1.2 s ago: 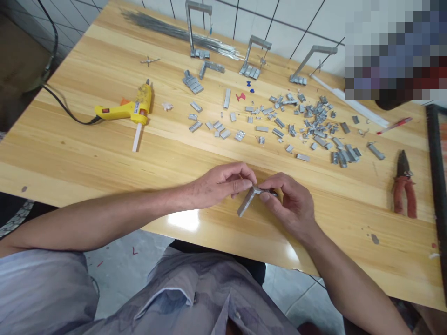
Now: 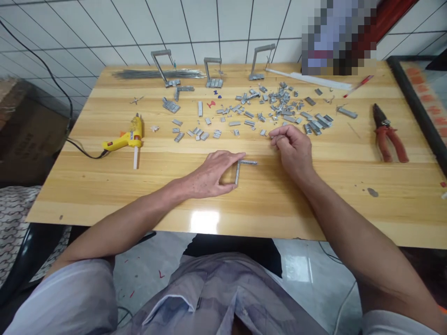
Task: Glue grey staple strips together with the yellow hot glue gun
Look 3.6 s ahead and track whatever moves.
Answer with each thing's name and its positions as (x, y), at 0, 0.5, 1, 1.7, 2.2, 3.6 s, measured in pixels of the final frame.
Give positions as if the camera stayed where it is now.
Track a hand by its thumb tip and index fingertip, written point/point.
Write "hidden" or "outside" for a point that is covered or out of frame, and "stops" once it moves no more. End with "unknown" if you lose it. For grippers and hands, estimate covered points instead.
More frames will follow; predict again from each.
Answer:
left hand: (234, 185)/(248, 156) (241, 191)/(246, 153) (213, 160)/(222, 157) (213, 162)/(220, 163) (212, 160)/(218, 160) (218, 154)/(216, 159)
right hand: (278, 139)/(269, 137) (277, 143)/(268, 141) (271, 145)/(263, 146) (267, 146)/(259, 145) stops

